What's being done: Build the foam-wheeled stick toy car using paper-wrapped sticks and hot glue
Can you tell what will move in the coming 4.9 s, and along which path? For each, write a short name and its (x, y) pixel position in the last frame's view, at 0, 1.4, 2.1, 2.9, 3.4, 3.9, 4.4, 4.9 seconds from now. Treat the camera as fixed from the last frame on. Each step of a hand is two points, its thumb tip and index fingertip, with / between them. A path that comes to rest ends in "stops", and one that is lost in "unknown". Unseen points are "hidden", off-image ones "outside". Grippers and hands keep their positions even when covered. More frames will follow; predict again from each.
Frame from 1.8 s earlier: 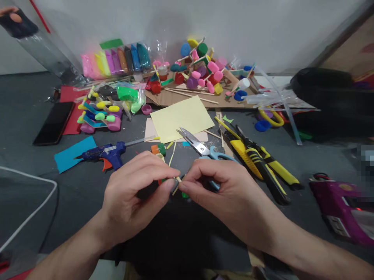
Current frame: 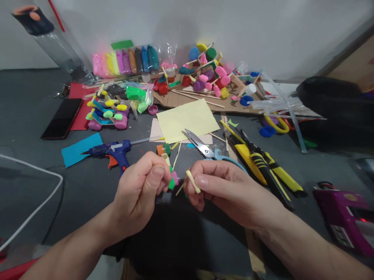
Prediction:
short yellow paper-wrapped stick: (193, 181) (186, 186) (187, 188) (190, 182) (186, 182) (184, 180) (136, 169) hidden
blue hot glue gun: (116, 151) (116, 151) (116, 151) (116, 151) (116, 151) (116, 151) (116, 151) (103, 155)
left hand: (161, 165)/(169, 181) (178, 179)/(189, 183) (179, 179)/(188, 179) (164, 174)/(178, 178) (190, 194)/(186, 167) (187, 191)/(188, 168) (141, 177)/(127, 149) unknown
right hand: (191, 179)/(196, 195) (184, 185)/(188, 197) (183, 184)/(189, 198) (189, 182)/(194, 194) (186, 181)/(192, 193) (190, 166)/(190, 181) (188, 148)/(185, 149) (108, 168)/(115, 156)

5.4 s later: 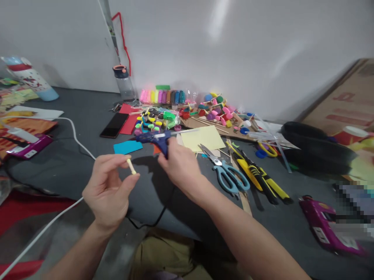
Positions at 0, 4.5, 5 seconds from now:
short yellow paper-wrapped stick: (131, 166) (181, 155) (181, 154)
left hand: (141, 168)/(130, 158) (184, 157)/(183, 152) (183, 156)/(182, 152)

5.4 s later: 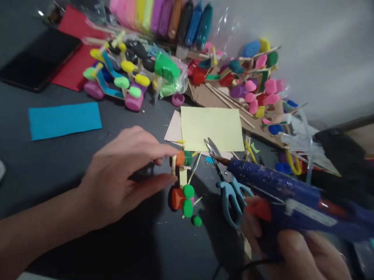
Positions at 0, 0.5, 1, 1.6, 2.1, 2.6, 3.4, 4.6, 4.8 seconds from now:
short yellow paper-wrapped stick: (174, 165) hidden hidden (173, 275) (181, 234) (185, 213) (192, 184) (187, 168) (187, 168)
blue hot glue gun: hidden (151, 112) (108, 118) (108, 122) stops

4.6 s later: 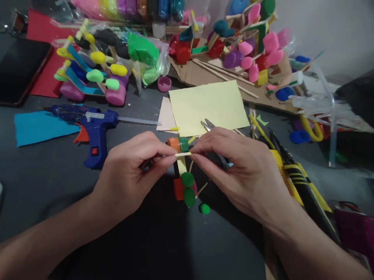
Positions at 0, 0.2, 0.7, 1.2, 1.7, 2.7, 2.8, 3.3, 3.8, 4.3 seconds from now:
short yellow paper-wrapped stick: (183, 155) (184, 155) (184, 154) (183, 155) (181, 155) (181, 155) (181, 155) (166, 166) (172, 169) (179, 216)
stick toy car with orange and green wheels: (182, 169) (182, 169) (182, 169) (182, 169) (182, 169) (182, 169) (181, 171) (174, 172) (180, 175) (193, 228)
small green foam clay disc: (205, 208) (205, 208) (205, 208) (205, 208) (205, 208) (205, 208) (205, 208) (205, 208) (207, 219) outside
left hand: (172, 155)/(175, 161) (171, 155)/(173, 162) (172, 156)/(173, 164) (172, 155)/(173, 164) (161, 152)/(173, 144) (155, 157)/(187, 139) (156, 159)/(188, 141) (155, 172)/(163, 157) (164, 179)/(167, 153) (160, 199)/(162, 183)
right hand: (193, 152)/(191, 157) (193, 151)/(191, 156) (194, 151)/(192, 160) (194, 152)/(193, 160) (211, 144)/(201, 147) unknown

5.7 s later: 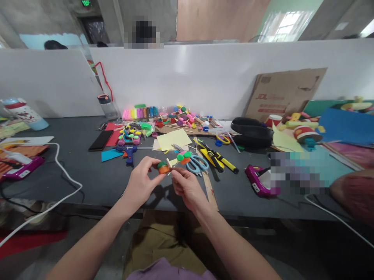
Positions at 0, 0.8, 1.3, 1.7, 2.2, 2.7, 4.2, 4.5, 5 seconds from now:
short yellow paper-wrapped stick: (168, 163) (151, 159) (142, 159) (156, 161) (160, 163) (161, 165) (154, 153) (157, 150) (163, 152)
stick toy car with orange and green wheels: (174, 163) (158, 160) (151, 158) (162, 162) (166, 165) (167, 167) (160, 155) (163, 153) (170, 154)
small green foam clay disc: hidden hidden hidden hidden (194, 176) hidden hidden hidden (193, 161)
left hand: (164, 171)/(161, 166) (150, 168)/(146, 164) (144, 169)/(139, 163) (153, 171)/(151, 165) (158, 170)/(156, 165) (159, 176)/(156, 171) (153, 164)/(148, 158) (155, 160)/(152, 155) (161, 159)/(159, 153)
right hand: (169, 171)/(167, 169) (159, 162)/(161, 158) (176, 149)/(178, 145) (177, 174)/(178, 169) (180, 171)/(183, 169) (176, 171)/(178, 166) (182, 162)/(182, 157) (178, 165)/(179, 165) (182, 161)/(182, 153)

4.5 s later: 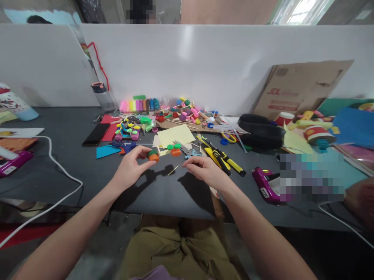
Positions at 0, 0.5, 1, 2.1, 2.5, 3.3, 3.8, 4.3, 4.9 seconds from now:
short yellow paper-wrapped stick: (158, 150) (165, 152) (166, 153) (161, 158) stops
stick toy car with orange and green wheels: (164, 153) (172, 154) (171, 157) (166, 160) stops
small green foam clay disc: hidden (198, 162) (198, 162) (195, 159) (184, 162) (176, 187) (178, 187) hidden hidden
left hand: (156, 160)/(152, 155) (162, 159)/(160, 152) (163, 159)/(161, 153) (158, 164)/(158, 159) (156, 158)/(155, 153) (178, 181)/(184, 186) (180, 182)/(184, 188) (175, 180)/(179, 185) (137, 168)/(137, 171)
right hand: (181, 166)/(181, 166) (185, 163)/(185, 153) (187, 160)/(185, 153) (189, 159)/(185, 157) (183, 161)/(177, 159) (178, 189)/(168, 181) (180, 188)/(170, 180) (174, 190)/(166, 177) (180, 187)/(173, 184)

